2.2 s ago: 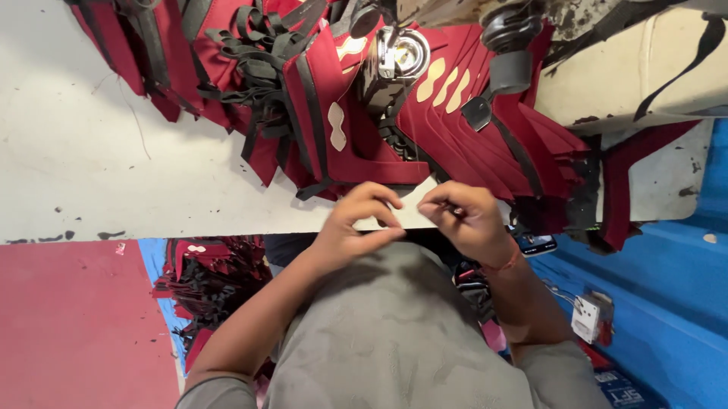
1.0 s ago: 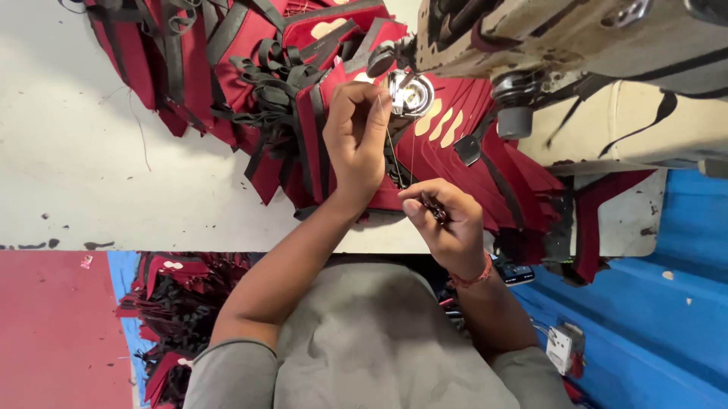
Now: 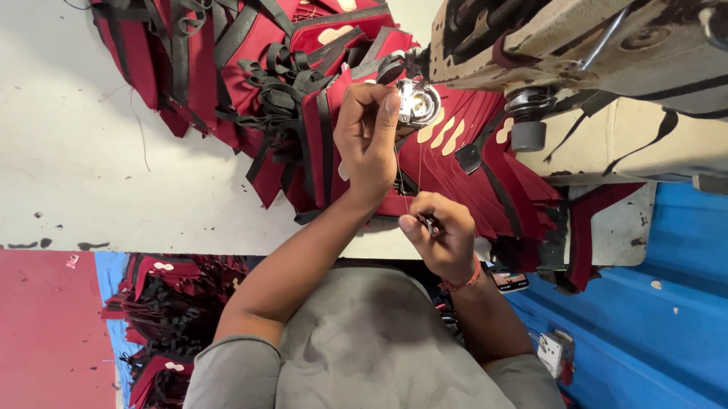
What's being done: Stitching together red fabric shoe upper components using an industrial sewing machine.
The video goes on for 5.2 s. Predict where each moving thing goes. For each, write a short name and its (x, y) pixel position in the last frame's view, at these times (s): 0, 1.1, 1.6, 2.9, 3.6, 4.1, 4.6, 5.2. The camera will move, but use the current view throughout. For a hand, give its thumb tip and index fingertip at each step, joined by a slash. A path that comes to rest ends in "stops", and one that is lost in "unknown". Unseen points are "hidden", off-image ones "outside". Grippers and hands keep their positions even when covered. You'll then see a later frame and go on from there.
small metal thread snips: (431, 225) (462, 163) (454, 133) (664, 249) (602, 226) (561, 210) (462, 142) (436, 136)
thin sewing thread: (400, 170) (373, 130) (371, 130) (365, 130) (368, 130) (360, 130) stops
left hand: (392, 99)/(391, 100) (397, 98)/(395, 100) (395, 100)/(396, 99) (400, 103)/(403, 98) (401, 100)/(404, 93) (398, 101)/(399, 92) (394, 101)/(394, 95) (400, 102)/(402, 93)
right hand: (403, 217)/(416, 222) (445, 141)/(440, 125) (428, 110)/(434, 98) (659, 210)/(641, 195) unknown

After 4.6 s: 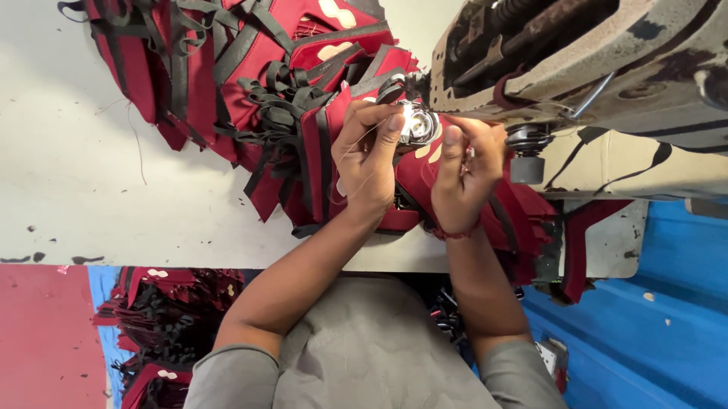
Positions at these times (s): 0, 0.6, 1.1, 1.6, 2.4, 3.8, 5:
small metal thread snips: (466, 161) (440, 155) (448, 153) (442, 161) (370, 260) hidden hidden
thin sewing thread: (364, 142) (366, 140) (363, 140) (365, 143) hidden (384, 190) (384, 190)
left hand: (399, 119)/(399, 113) (405, 120)/(408, 111) (400, 121)/(400, 114) (405, 122)/(406, 114) (389, 165)/(388, 140) (443, 230)/(444, 225) (481, 218)/(484, 232)
right hand: (453, 128)/(452, 118) (420, 121)/(427, 111) (427, 126)/(435, 115) (419, 126)/(428, 119) (377, 271)/(351, 255) (665, 161)/(676, 146) (597, 248)/(599, 234)

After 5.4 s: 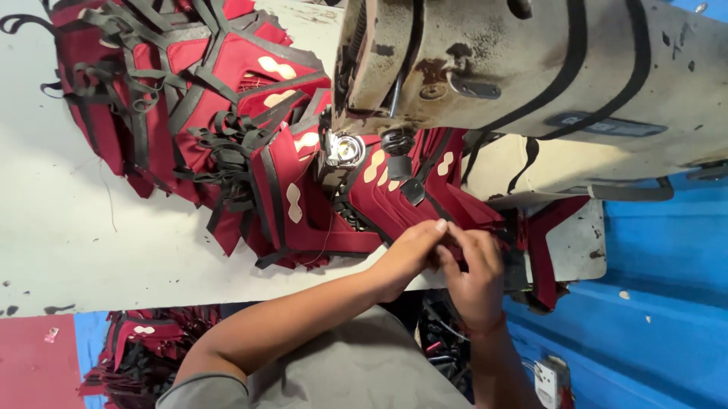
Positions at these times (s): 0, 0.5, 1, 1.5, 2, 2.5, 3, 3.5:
left hand: (442, 223)/(454, 243) (422, 251)/(425, 254) (393, 259)/(405, 231) (393, 264)/(400, 261) (401, 276)/(414, 266) (379, 318)/(410, 312) (411, 263)/(419, 251) (397, 347)/(433, 353)
right hand: (439, 247)/(454, 221) (592, 170)/(600, 162) (564, 164)/(572, 151) (554, 161)/(570, 147) (575, 191)/(570, 192) (589, 167)/(582, 165) (573, 169)/(580, 149) (624, 207)/(611, 182)

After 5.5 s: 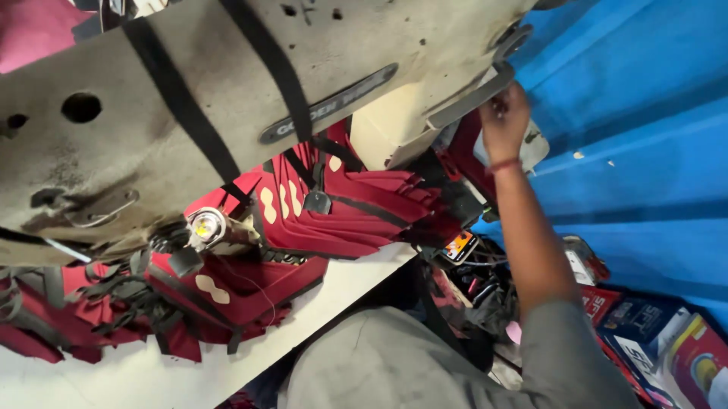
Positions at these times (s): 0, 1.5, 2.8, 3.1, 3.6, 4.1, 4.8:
thin sewing thread: (259, 290) hidden hidden hidden hidden (220, 226) (217, 236)
right hand: (479, 100)/(485, 93) (276, 215)/(277, 219) (386, 300)/(389, 295) (456, 299)/(464, 292) (447, 221)/(436, 197) unknown

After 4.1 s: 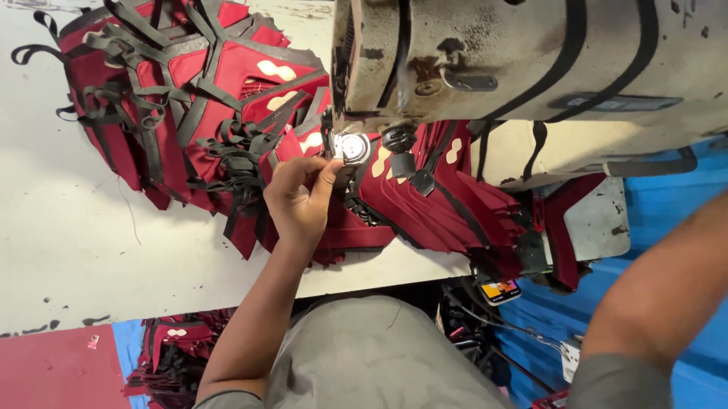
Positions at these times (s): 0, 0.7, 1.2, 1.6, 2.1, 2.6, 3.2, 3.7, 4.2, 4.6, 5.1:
square metal bobbin cover plate: (422, 182) (422, 182) (422, 182) hidden hidden hidden hidden (362, 158) (344, 158) stops
thin sewing thread: (342, 160) (333, 167) (327, 179) (337, 197) (344, 204) (342, 204) (339, 192) (346, 198) (349, 199) (348, 214) (357, 216)
left hand: (338, 164)/(327, 165) (329, 174)/(321, 175) (324, 195)/(319, 197) (328, 236)/(322, 237) (343, 228)/(341, 229) (336, 191)/(343, 195) (339, 207)/(342, 210) (348, 220)/(352, 225) (357, 227)/(358, 230) (359, 235)/(362, 235) (358, 238)/(360, 238)

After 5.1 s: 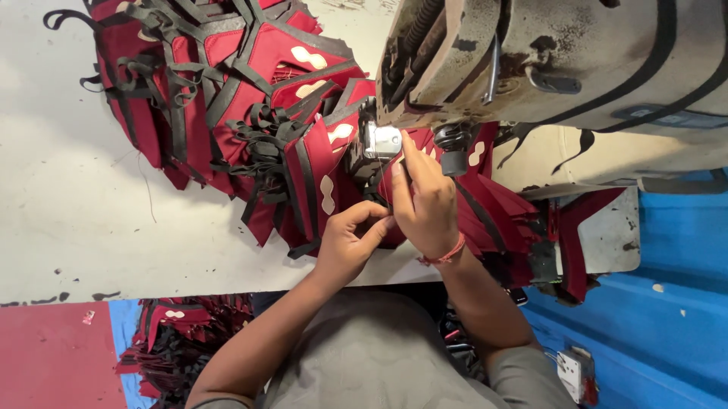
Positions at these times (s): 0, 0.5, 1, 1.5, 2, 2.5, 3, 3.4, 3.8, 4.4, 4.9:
red shoe upper with black trim and beige patch: (323, 218) (323, 218) (336, 203) (356, 167) (372, 134) (383, 145) (390, 143) (396, 131) (405, 126) (396, 116) (396, 110)
thin sewing thread: (394, 199) (395, 169) (394, 165) (405, 154) hidden hidden hidden hidden hidden hidden hidden
left hand: (390, 221)/(391, 221) (355, 216)/(334, 194) (334, 196)/(309, 174) (340, 158)/(342, 145) (361, 126)/(372, 137) (361, 121)/(368, 136) (359, 121)/(372, 115) (355, 118)/(361, 106) (360, 131)/(365, 131) (354, 128)/(356, 119) (358, 127)/(321, 101)
right hand: (400, 166)/(407, 131) (405, 176)/(402, 175) (408, 178)/(403, 177) (418, 170)/(412, 170) (447, 150)/(425, 157) (394, 147)/(393, 136) (399, 138)/(396, 130) (412, 151)/(429, 135) (388, 194)/(397, 164) (390, 175)/(398, 152) (395, 173)/(399, 154)

